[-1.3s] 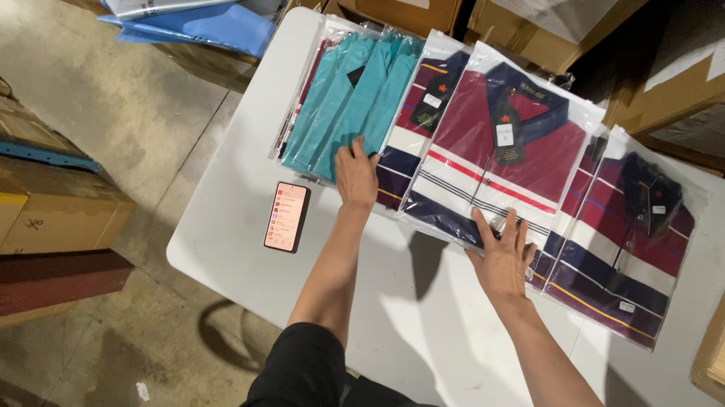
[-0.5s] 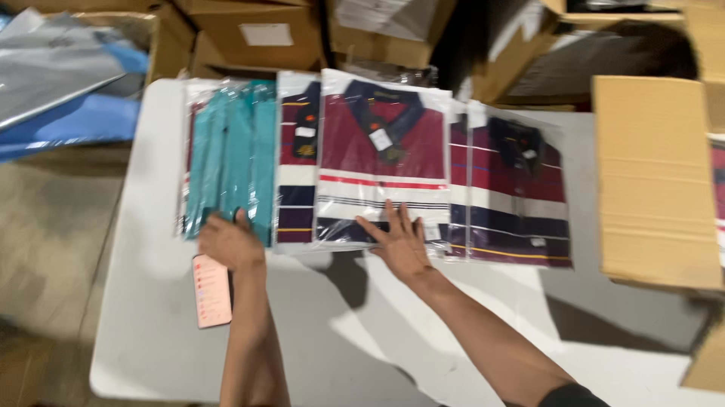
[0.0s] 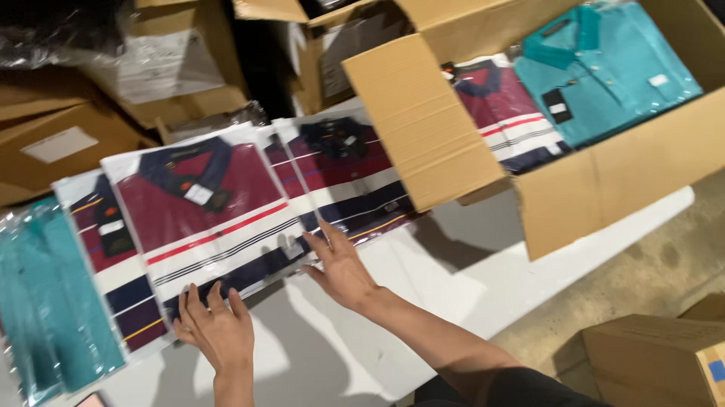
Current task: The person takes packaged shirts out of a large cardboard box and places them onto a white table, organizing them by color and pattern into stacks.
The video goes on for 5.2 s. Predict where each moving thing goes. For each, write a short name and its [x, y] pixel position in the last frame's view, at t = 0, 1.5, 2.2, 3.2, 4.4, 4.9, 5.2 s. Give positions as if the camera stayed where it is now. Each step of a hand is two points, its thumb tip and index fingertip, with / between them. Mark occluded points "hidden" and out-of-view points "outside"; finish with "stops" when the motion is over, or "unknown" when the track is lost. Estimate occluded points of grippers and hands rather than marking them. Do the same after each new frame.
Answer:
bagged teal polo shirt: [606, 74] [606, 74] [606, 74] [606, 74] [606, 74] [564, 99] [525, 124]
bagged maroon polo with red stripes: [504, 115] [504, 115] [505, 123] [517, 90] [507, 113] [501, 121] hidden
large open cardboard box: [566, 107] [590, 73] [584, 93] [453, 123] stops
left hand: [236, 290]/[222, 281] [556, 189]/[543, 172] [539, 200]/[519, 164] [590, 91]/[515, 115] [520, 136]/[499, 125] [584, 132]/[534, 124] [536, 159]/[491, 148]
right hand: [308, 268]/[306, 234] [584, 178]/[593, 164] [488, 163]/[483, 137] [559, 120]/[551, 111] [486, 121]/[508, 93] unknown

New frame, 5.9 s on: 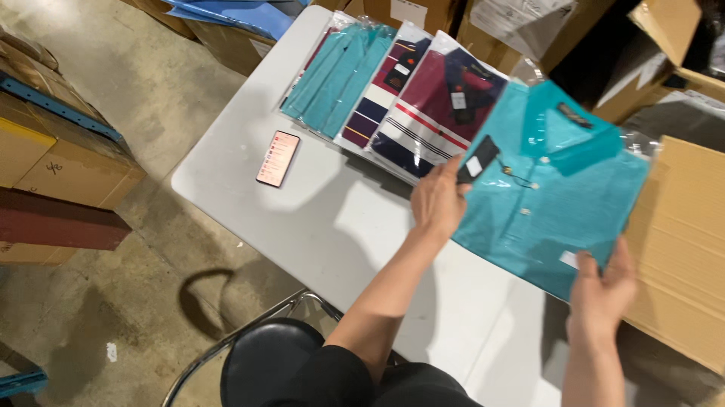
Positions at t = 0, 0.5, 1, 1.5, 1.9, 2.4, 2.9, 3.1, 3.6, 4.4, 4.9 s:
bagged teal polo shirt: [546, 187] [419, 100] [403, 101] [398, 98] [394, 96] [372, 94] stops
bagged maroon polo with red stripes: hidden hidden hidden hidden outside outside outside outside outside outside [652, 217]
left hand: [468, 189]/[467, 156] [360, 112]/[350, 90] [351, 110]/[335, 89] [386, 129]/[356, 108] [402, 149]/[377, 116] [645, 276]/[665, 265] outside [711, 359]/[682, 315] outside outside [536, 245]/[589, 212]
right hand: [589, 254]/[609, 229] [445, 143]/[467, 126] [387, 165]/[429, 128] [392, 166]/[409, 132] [414, 167]/[434, 141] outside outside outside outside outside [662, 290]/[696, 281]

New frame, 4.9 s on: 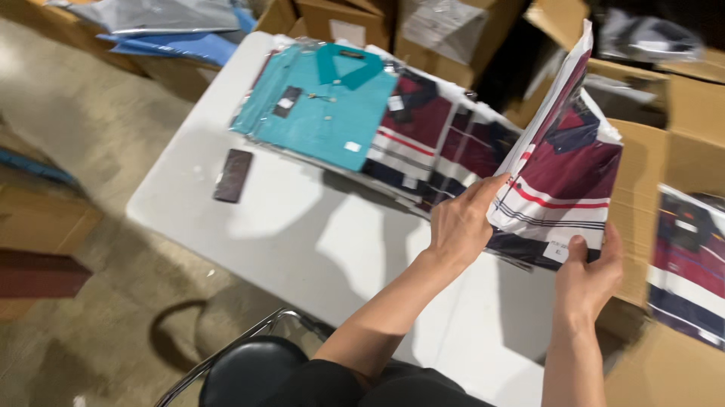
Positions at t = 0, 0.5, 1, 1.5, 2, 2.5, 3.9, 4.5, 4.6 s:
bagged maroon polo with red stripes: [561, 175] [416, 128] [371, 114] [367, 110] [365, 105] [363, 102] [327, 94] stops
bagged maroon and navy striped polo: [689, 266] hidden hidden hidden hidden hidden [674, 258] [692, 255] outside
left hand: [469, 214]/[504, 176] [328, 160]/[341, 119] [296, 131]/[300, 111] [298, 128]/[294, 115] [300, 127]/[284, 120] [330, 129]/[314, 111] [674, 301]/[669, 300] outside/[717, 292] outside
right hand: [580, 239]/[607, 226] [430, 166]/[440, 147] [380, 151]/[382, 137] [370, 147]/[384, 133] [342, 147]/[370, 128] [347, 163]/[371, 148] [613, 277]/[630, 266] [684, 271]/[677, 263] outside

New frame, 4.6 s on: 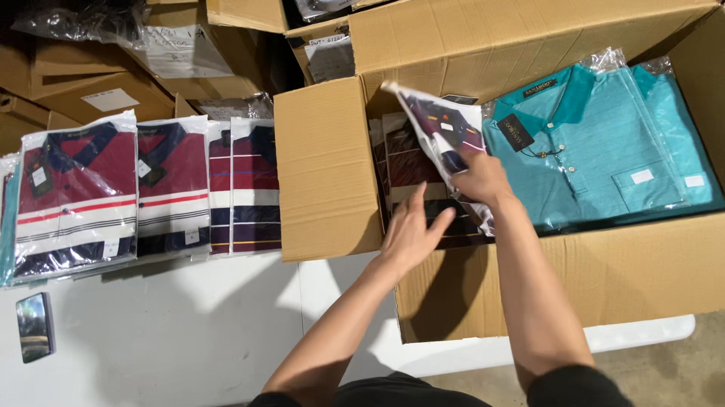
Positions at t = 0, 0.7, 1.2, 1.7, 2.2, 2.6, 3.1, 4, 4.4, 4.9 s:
bagged maroon and navy striped polo: [447, 147] [357, 170] [268, 191] [149, 233] [122, 198] [119, 188] [107, 188] stops
left hand: [445, 213]/[424, 189] [339, 228]/[327, 195] [141, 274]/[150, 228] [17, 289]/outside [35, 252]/[9, 236] [47, 238]/[27, 223] [95, 244]/[69, 220] [110, 256]/[100, 231] [134, 258]/[116, 228] [313, 243]/[316, 227]
right hand: [448, 185]/[450, 170] [408, 216]/[418, 200] [312, 227]/[324, 206] [105, 246]/[134, 213] [133, 253]/[153, 221] [109, 264]/[125, 228] [116, 268]/[104, 235] [117, 277]/[113, 245] [133, 278]/[124, 239] [334, 238]/[341, 210]

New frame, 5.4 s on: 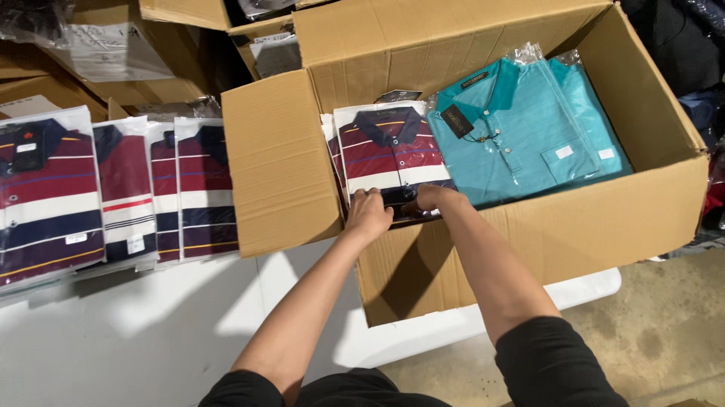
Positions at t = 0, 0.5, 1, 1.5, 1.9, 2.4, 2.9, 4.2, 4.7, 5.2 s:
bagged maroon and navy striped polo: [391, 161] [391, 164] [397, 168] [417, 153] [384, 143] [276, 221] [219, 274] [98, 186] [112, 193] [102, 200]
left hand: [391, 207]/[378, 193] [393, 202]/[355, 199] [386, 198]/[378, 199] [382, 192]/[372, 144] [287, 241]/[284, 170] [115, 387]/[77, 332] outside outside [11, 238]/outside [68, 241]/[44, 207]
right hand: [413, 200]/[421, 194] [406, 207]/[433, 198] [415, 204]/[439, 198] [444, 172]/[456, 176] [437, 183]/[445, 161] [319, 285]/[329, 260] [249, 349]/[251, 310] [109, 215]/[111, 196] [75, 235]/[76, 203] [72, 234]/[99, 197]

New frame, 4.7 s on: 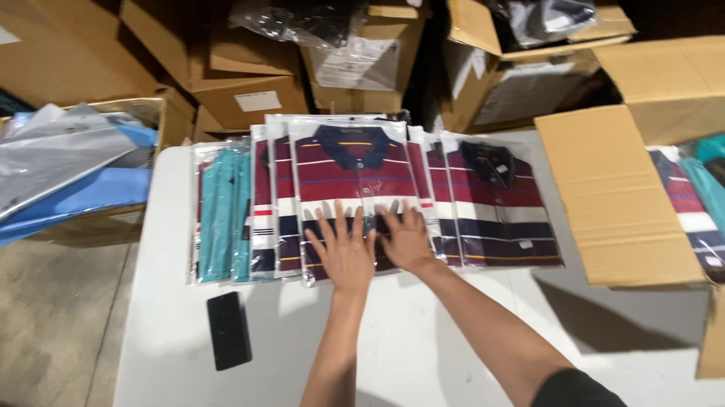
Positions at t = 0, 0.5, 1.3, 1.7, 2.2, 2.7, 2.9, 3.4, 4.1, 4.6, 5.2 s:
bagged maroon and navy striped polo: [357, 194] [337, 198] stops
bagged teal polo shirts: outside outside outside outside outside outside outside [676, 216] outside [604, 267] [419, 360]
left hand: [370, 231]/[354, 212] [421, 244]/[419, 210] outside outside outside outside outside [695, 224]/[653, 226] outside [609, 347]/[588, 304] outside
right hand: [383, 234]/[388, 205] [432, 239]/[452, 207] outside outside outside outside outside outside outside [719, 333]/[718, 322] outside

